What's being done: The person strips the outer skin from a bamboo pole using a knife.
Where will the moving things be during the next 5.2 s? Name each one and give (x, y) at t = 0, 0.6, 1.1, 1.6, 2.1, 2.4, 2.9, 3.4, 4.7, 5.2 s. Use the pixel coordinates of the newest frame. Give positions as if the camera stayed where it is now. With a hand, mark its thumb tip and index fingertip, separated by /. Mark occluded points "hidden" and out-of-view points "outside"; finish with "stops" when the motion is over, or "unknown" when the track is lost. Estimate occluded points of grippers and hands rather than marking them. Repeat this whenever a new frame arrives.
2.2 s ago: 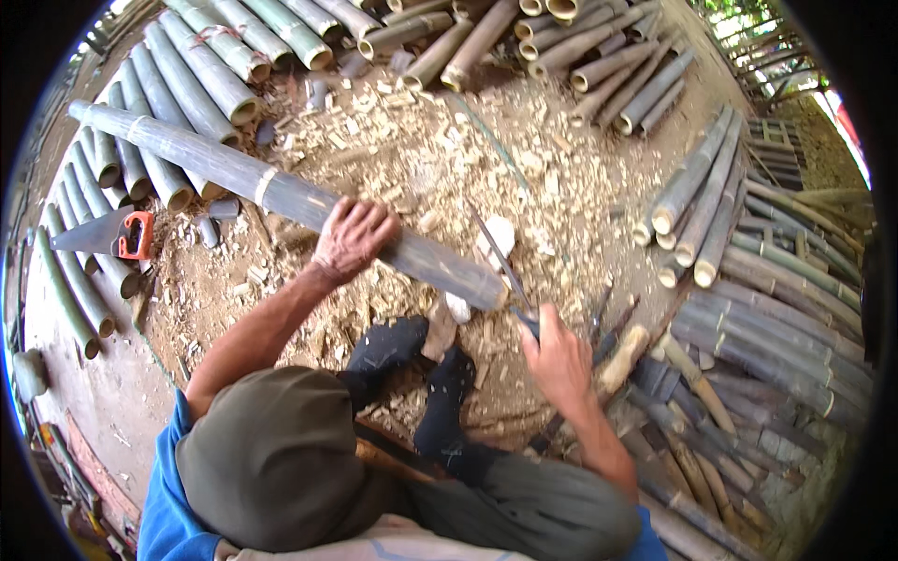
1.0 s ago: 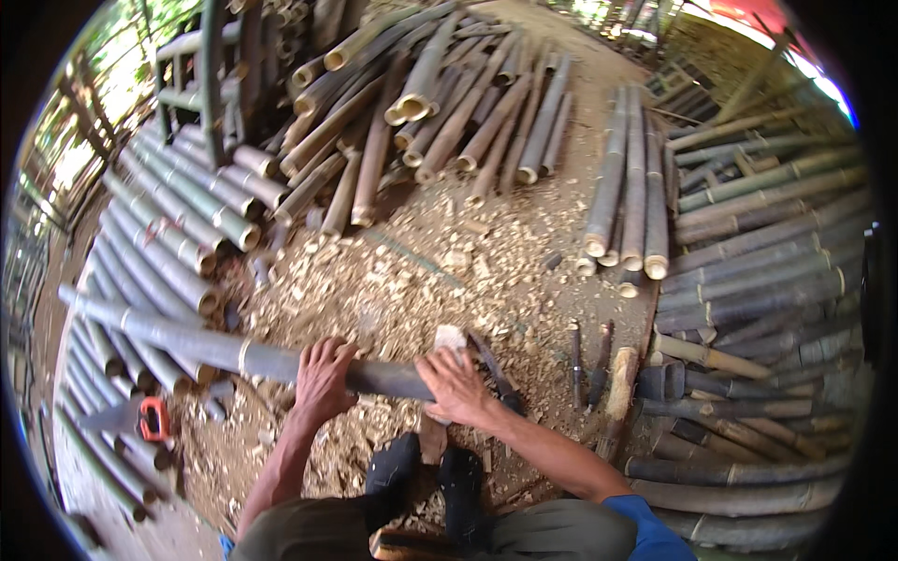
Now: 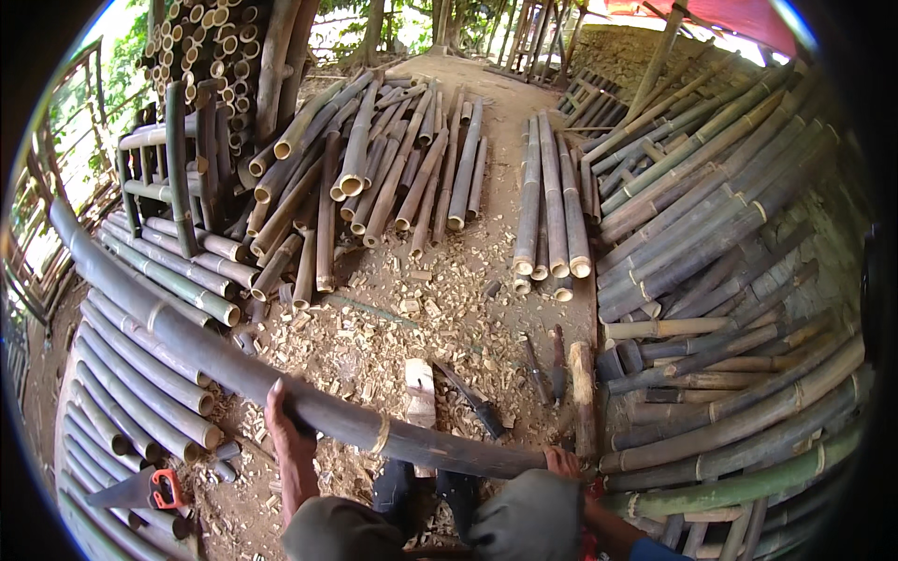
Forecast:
long grey-blue bamboo pole: (274, 393) (463, 264) (543, 329) (520, 288) (473, 201) (476, 196) (485, 193) stops
pale notched wooden block: (420, 403) (420, 403) (420, 403) (420, 403) (420, 403) (420, 403) (420, 403) (415, 415) (414, 399) (326, 398)
left hand: (272, 385)/(287, 379) (510, 347)/(486, 320) (573, 386)/(558, 389) (454, 324)/(452, 319) (319, 455)/(318, 453) (364, 448)/(349, 435) (382, 435)/(368, 421) (422, 451)/(392, 419) (435, 442)/(391, 406) (347, 413)/(335, 408)
right hand: (529, 478)/(542, 447) (568, 557)/(596, 536) outside (546, 424)/(530, 425) (460, 282)/(477, 269) (466, 286)/(465, 265) (461, 309)/(464, 299) (475, 442)/(495, 429) (536, 445)/(541, 435) (525, 454)/(529, 442)

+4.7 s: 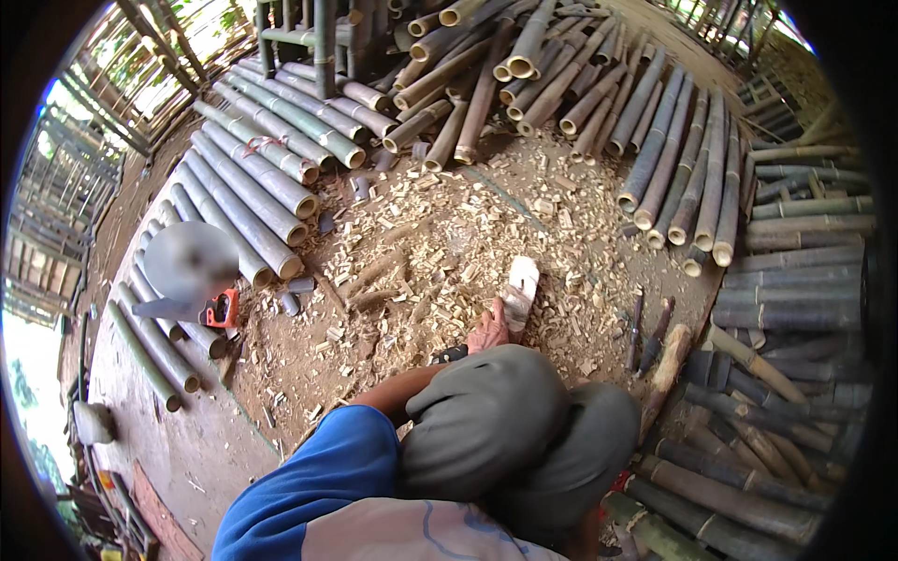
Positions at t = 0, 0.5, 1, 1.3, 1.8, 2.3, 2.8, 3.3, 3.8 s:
pale notched wooden block: (516, 300) (432, 262) (259, 224) (267, 221) stops
left hand: (513, 354)/(490, 299) (444, 286)/(435, 277) (301, 234)/(277, 217) (336, 183)/(302, 173) outside/(596, 26) (634, 184)/(629, 133) (637, 126)/(676, 133) (624, 70)/(602, 49) (507, 291)/(543, 223)
right hand: (601, 406)/(610, 400) (587, 410)/(596, 401) (591, 413)/(601, 402) (614, 392)/(627, 374) (617, 90)/(601, 69) (818, 203)/(739, 103) (685, 146)/(660, 135) (663, 176)/(589, 162) (659, 354)/(655, 355)

